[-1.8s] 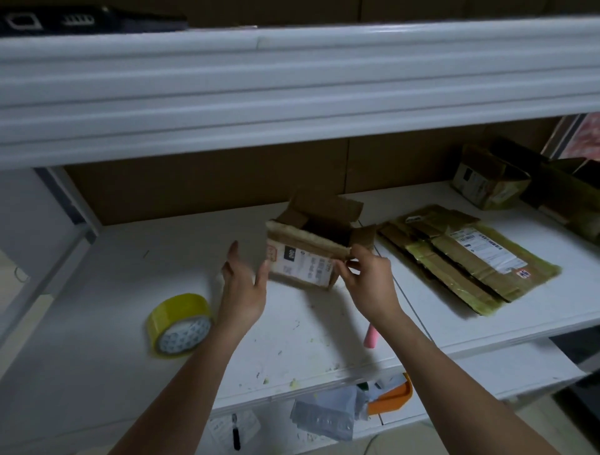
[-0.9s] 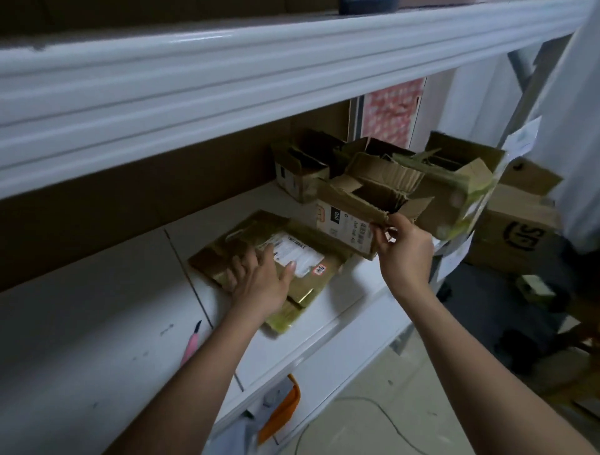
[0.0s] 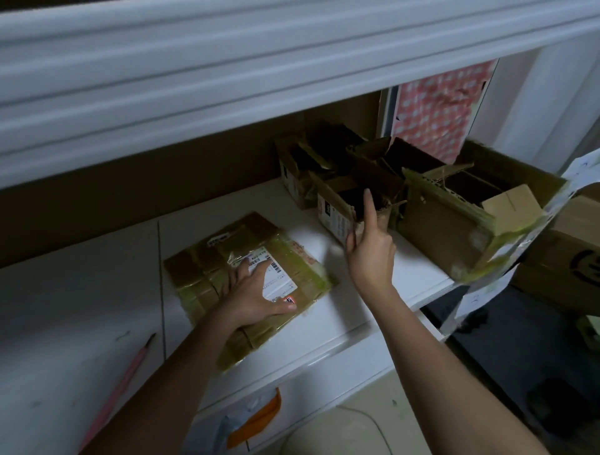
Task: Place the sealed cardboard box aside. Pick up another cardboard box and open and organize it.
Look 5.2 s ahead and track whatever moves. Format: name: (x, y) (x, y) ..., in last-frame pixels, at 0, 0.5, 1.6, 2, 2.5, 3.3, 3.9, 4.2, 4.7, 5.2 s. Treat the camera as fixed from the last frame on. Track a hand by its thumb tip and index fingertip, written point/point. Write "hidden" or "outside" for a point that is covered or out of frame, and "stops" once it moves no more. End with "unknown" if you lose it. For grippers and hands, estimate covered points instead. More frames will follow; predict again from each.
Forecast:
yellow-taped cardboard box with barcode label: (265, 279) (260, 281) (143, 305) (187, 325) (256, 275) (99, 296) outside outside outside outside
stack of flattened cardboard boxes: (211, 286) (218, 307) (165, 359) (137, 338) (200, 314) (280, 271) stops
left hand: (296, 306)/(268, 258) (260, 300)/(234, 269) (84, 311)/(93, 292) (133, 340)/(126, 297) (200, 370)/(190, 285) (4, 311)/outside outside outside outside outside
right hand: (355, 229)/(370, 188) (296, 279)/(309, 275) (173, 297)/(214, 251) (217, 338)/(263, 309) (295, 288)/(330, 259) (142, 286)/(153, 235) (1, 319)/(30, 268) outside/(13, 317) outside outside

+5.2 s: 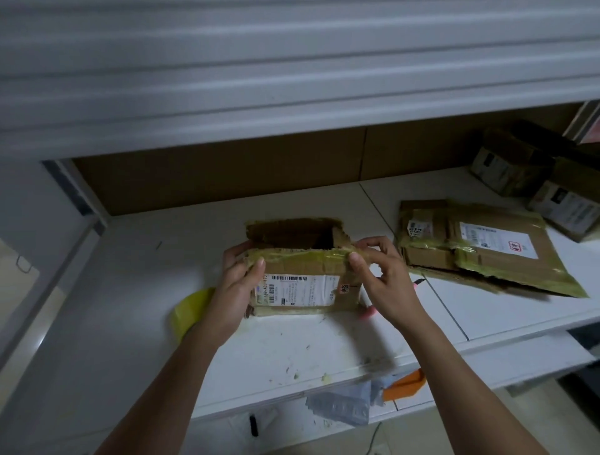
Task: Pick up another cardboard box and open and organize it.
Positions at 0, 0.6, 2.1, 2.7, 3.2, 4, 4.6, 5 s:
yellow-taped cardboard box with barcode label: (300, 270) (300, 273) (303, 283) (307, 294) (310, 291) stops
left hand: (263, 260)/(265, 246) (263, 264)/(258, 220) (269, 241)/(283, 231) (275, 252)/(291, 242) (275, 256)/(291, 241) (276, 255)/(288, 243) stops
right hand: (353, 253)/(342, 264) (344, 252)/(342, 220) (337, 282)/(344, 272) (341, 287)/(349, 291) (350, 275)/(342, 275) (358, 273)/(353, 264) (349, 282)/(355, 263) (355, 282)/(356, 263)

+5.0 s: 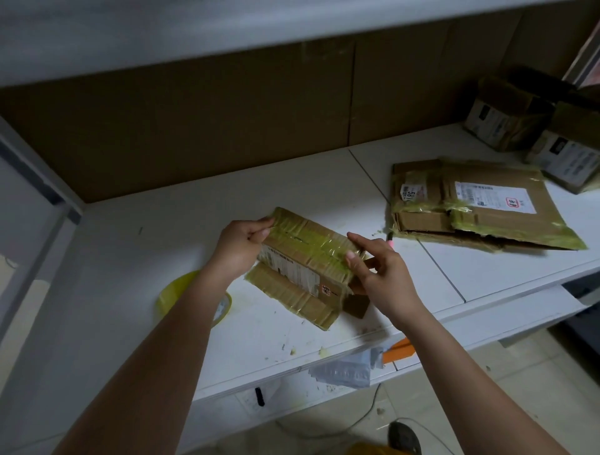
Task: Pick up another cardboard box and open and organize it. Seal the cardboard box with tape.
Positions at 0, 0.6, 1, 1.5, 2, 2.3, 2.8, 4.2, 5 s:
roll of yellow tape: (192, 299) (192, 299) (182, 309) (167, 319) (165, 324) (175, 321) (179, 302) (254, 217) (284, 227)
left hand: (267, 231)/(273, 217) (210, 229)/(214, 216) (186, 302)/(186, 302) (158, 327)/(174, 314) (140, 318)/(164, 321) (154, 326)/(172, 324) (150, 299)/(167, 304) (250, 227)/(254, 210) (279, 260)/(269, 224)
right hand: (348, 253)/(347, 233) (322, 230)/(313, 216) (246, 296)/(229, 274) (228, 297)/(211, 286) (222, 298)/(208, 306) (231, 295)/(222, 298) (233, 284)/(221, 290) (323, 208)/(307, 182) (347, 218)/(347, 217)

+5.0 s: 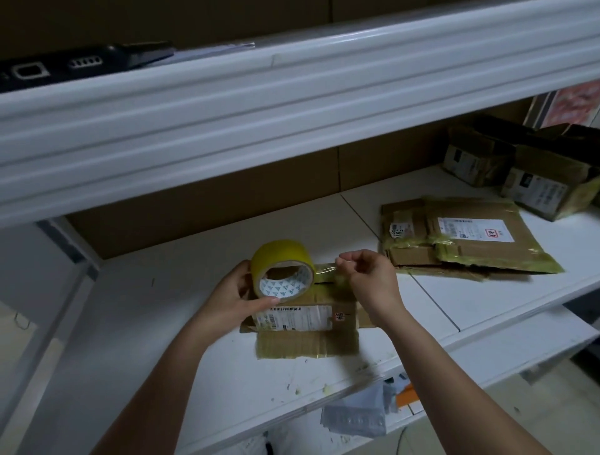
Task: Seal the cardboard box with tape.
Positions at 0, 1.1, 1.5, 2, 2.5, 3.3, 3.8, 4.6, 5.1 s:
yellow-taped cardboard box with barcode label: (306, 314) (306, 314) (306, 314) (306, 314) (296, 318) (293, 315) (294, 315) (290, 313) (291, 310)
roll of yellow tape: (282, 270) (292, 269) (295, 270) (292, 270) (292, 267) (248, 285) (224, 299) (207, 318) (215, 341)
left hand: (279, 301)/(269, 268) (279, 286)/(271, 262) (282, 288)/(277, 262) (282, 291)/(275, 266) (290, 297)/(277, 269) (237, 298)/(231, 254) (218, 308)/(216, 263) (207, 327)/(212, 285) (221, 347)/(221, 316)
right hand: (338, 259)/(338, 257) (350, 261)/(348, 264) (348, 272)/(345, 275) (362, 265)/(362, 253) (316, 317)/(335, 255) (319, 305)/(311, 260) (311, 307)/(296, 266) stops

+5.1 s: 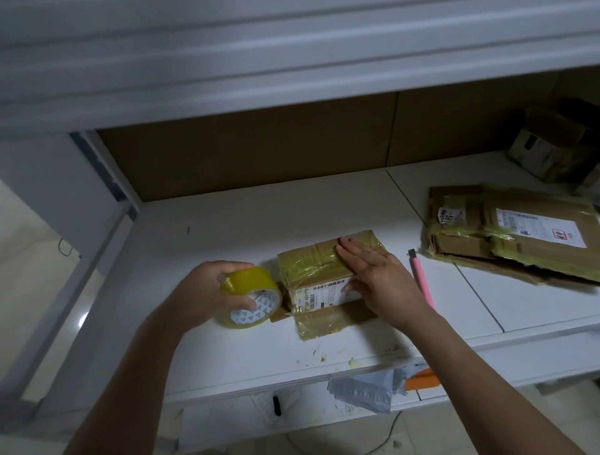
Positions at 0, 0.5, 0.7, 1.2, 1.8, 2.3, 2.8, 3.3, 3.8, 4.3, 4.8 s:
yellow-taped cardboard box with barcode label: (328, 280) (332, 265) (335, 253) (334, 253) (327, 252) stops
roll of yellow tape: (249, 296) (263, 310) (278, 308) (272, 311) (270, 325) (270, 333) stops
pink utility knife: (422, 281) (422, 281) (422, 281) (422, 281) (422, 281) (422, 281) (422, 281) (408, 270) (392, 258) (328, 276) (335, 286)
left hand: (255, 304)/(257, 274) (273, 272)/(272, 269) (288, 270)/(287, 274) (282, 272)/(286, 277) (283, 282)/(285, 291) (290, 288)/(286, 304) (286, 286)/(286, 290) (287, 286)/(284, 291) (286, 287)/(284, 290) (278, 285)/(280, 297) (275, 292)/(278, 297)
right hand: (347, 280)/(337, 239) (326, 277)/(313, 250) (315, 285)/(306, 241) (303, 266)/(301, 253) (294, 270)/(306, 256) (299, 270)/(308, 257) (296, 274)/(308, 255) (388, 259)/(389, 244) (400, 273)/(378, 243) (307, 267)/(300, 256) (314, 290)/(312, 287)

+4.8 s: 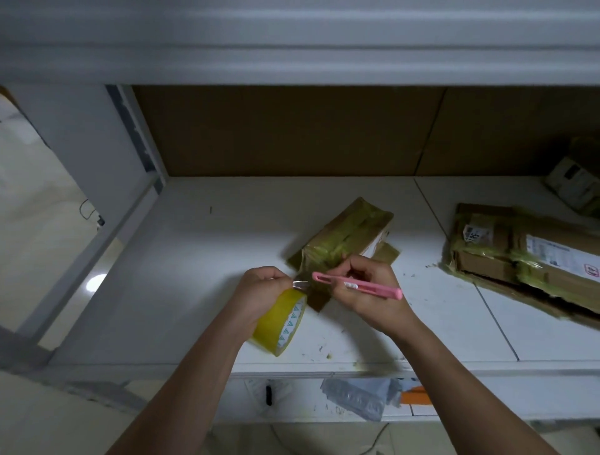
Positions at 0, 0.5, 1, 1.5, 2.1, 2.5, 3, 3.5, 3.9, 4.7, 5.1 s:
yellow-taped cardboard box with barcode label: (345, 244) (345, 244) (345, 244) (345, 244) (345, 244) (345, 244) (345, 241) (340, 262) (341, 262) (335, 261) (334, 260)
roll of yellow tape: (279, 321) (263, 325) (271, 327) (267, 333) (204, 309) (194, 302) (186, 295) stops
pink utility knife: (354, 285) (364, 279) (410, 305) (404, 293) stops
left hand: (290, 282)/(293, 287) (275, 285)/(279, 289) (302, 281)/(296, 294) (286, 284)/(287, 298) (212, 310)/(192, 285) (220, 274)/(203, 264) (255, 250)/(272, 228) (296, 292)/(339, 264) (342, 278)/(340, 261) (334, 294)/(338, 259) (328, 293)/(337, 257)
right hand: (331, 286)/(330, 283) (336, 274)/(333, 273) (410, 320)/(407, 275) (297, 293)/(300, 303) (238, 279)/(252, 287) (235, 282)/(248, 282) (327, 275)/(325, 246) (347, 274)/(340, 265) (338, 284)/(345, 272) (334, 295)/(339, 264) (337, 295)/(340, 256)

